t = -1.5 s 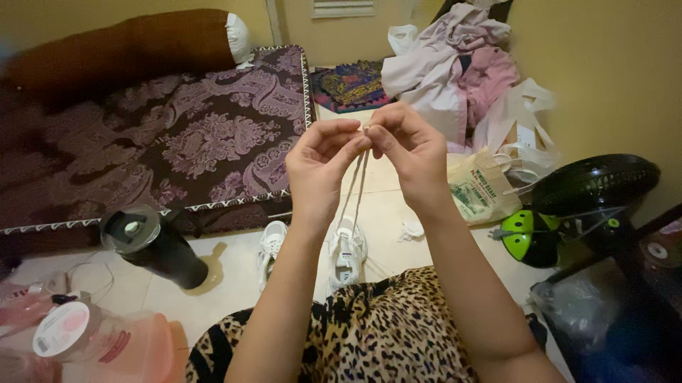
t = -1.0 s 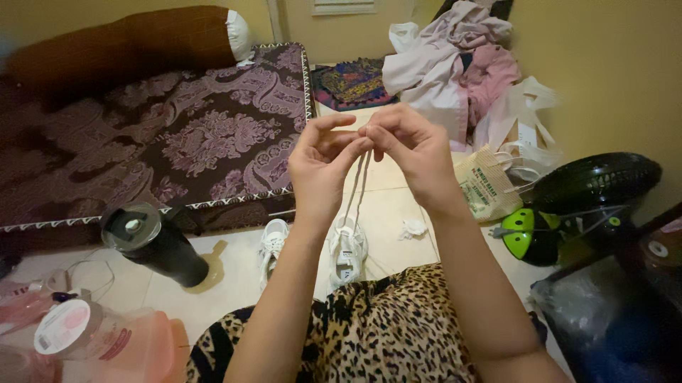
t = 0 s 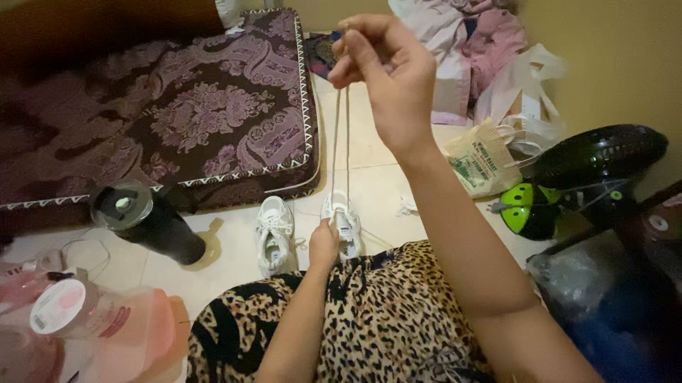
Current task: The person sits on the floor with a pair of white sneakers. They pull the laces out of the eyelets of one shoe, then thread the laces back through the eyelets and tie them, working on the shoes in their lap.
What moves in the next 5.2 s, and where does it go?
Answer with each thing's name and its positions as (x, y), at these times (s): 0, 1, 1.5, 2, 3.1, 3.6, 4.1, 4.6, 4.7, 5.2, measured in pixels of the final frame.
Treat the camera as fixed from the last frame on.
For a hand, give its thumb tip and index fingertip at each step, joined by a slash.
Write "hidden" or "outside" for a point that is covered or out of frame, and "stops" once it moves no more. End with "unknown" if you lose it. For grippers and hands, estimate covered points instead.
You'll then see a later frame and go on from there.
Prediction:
white shoelace: (342, 138) (359, 221) (347, 215) (348, 215) (345, 161) (337, 131) (350, 122) (355, 125) (355, 126) (359, 137)
left hand: (335, 225)/(329, 216) (337, 233)/(328, 224) (340, 233)/(328, 226) (336, 237)/(327, 226) (339, 231)/(327, 221) (344, 243)/(344, 230) (343, 244)/(343, 230) (341, 243)/(342, 231) (341, 242)/(341, 229) (338, 182)/(333, 174)
right hand: (354, 37)/(347, 28) (364, 205)/(362, 207) (348, 215)/(353, 214) (354, 213)/(361, 217) (362, 110)/(359, 104) (329, 53)/(325, 43) (350, 47)/(353, 39) (364, 45)/(369, 39) (365, 46)/(370, 40) (369, 75)/(374, 68)

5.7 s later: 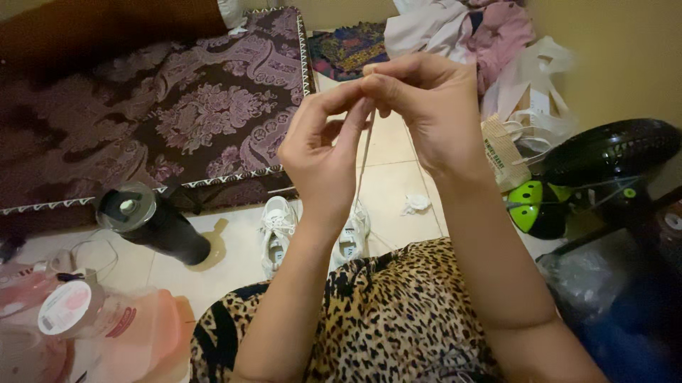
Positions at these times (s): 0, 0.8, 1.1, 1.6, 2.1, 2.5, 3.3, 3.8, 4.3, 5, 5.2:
white sneaker: (353, 234) (350, 218) (345, 223) (350, 228) stops
white shoelace: (367, 144) (383, 220) (384, 224) (380, 223) (380, 221) (378, 222) (379, 223) (397, 183) (349, 142) (351, 149) (349, 149)
left hand: (368, 93)/(364, 75) (357, 242)/(355, 238) (378, 243)/(376, 242) (384, 263)/(377, 265) (386, 269)/(379, 268) (388, 257)/(383, 253) (377, 242)/(373, 236) (339, 153)/(348, 159) (329, 94)/(339, 86) (339, 96)/(336, 87) (339, 96)/(335, 86)
right hand: (377, 79)/(376, 69) (427, 187)/(428, 182) (404, 198)/(404, 192) (402, 203)/(405, 199) (401, 204)/(404, 201) (400, 204)/(401, 201) (400, 205)/(402, 202) (418, 147)/(420, 144) (353, 75)/(353, 63) (354, 88)/(348, 77) (353, 88)/(347, 78)

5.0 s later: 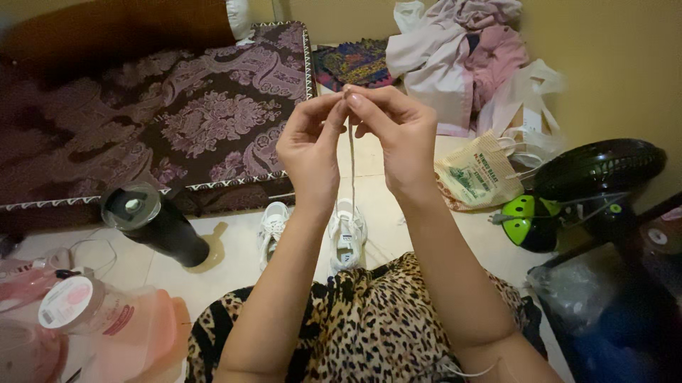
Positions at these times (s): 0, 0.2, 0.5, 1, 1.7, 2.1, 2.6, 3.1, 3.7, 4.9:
white shoelace: (352, 157) (350, 157) (352, 155) (359, 151) (365, 148) (359, 149) (377, 206) (345, 226) (337, 230) (301, 205)
left hand: (342, 107)/(340, 99) (342, 107)/(338, 98) (348, 112)/(345, 95) (346, 235)/(341, 217) (346, 244)/(346, 220) (347, 244)/(346, 215) (306, 219)/(294, 212) (334, 243)/(333, 234) (330, 245)/(331, 235) (244, 193)/(245, 192)
right hand: (357, 100)/(351, 90) (356, 101)/(350, 91) (360, 98)/(357, 91) (379, 75)/(378, 88) (419, 62)/(426, 74) (385, 87)/(381, 93) (455, 146)/(456, 139) (354, 224)/(355, 221) (341, 234)/(345, 233) (353, 235)/(368, 231)

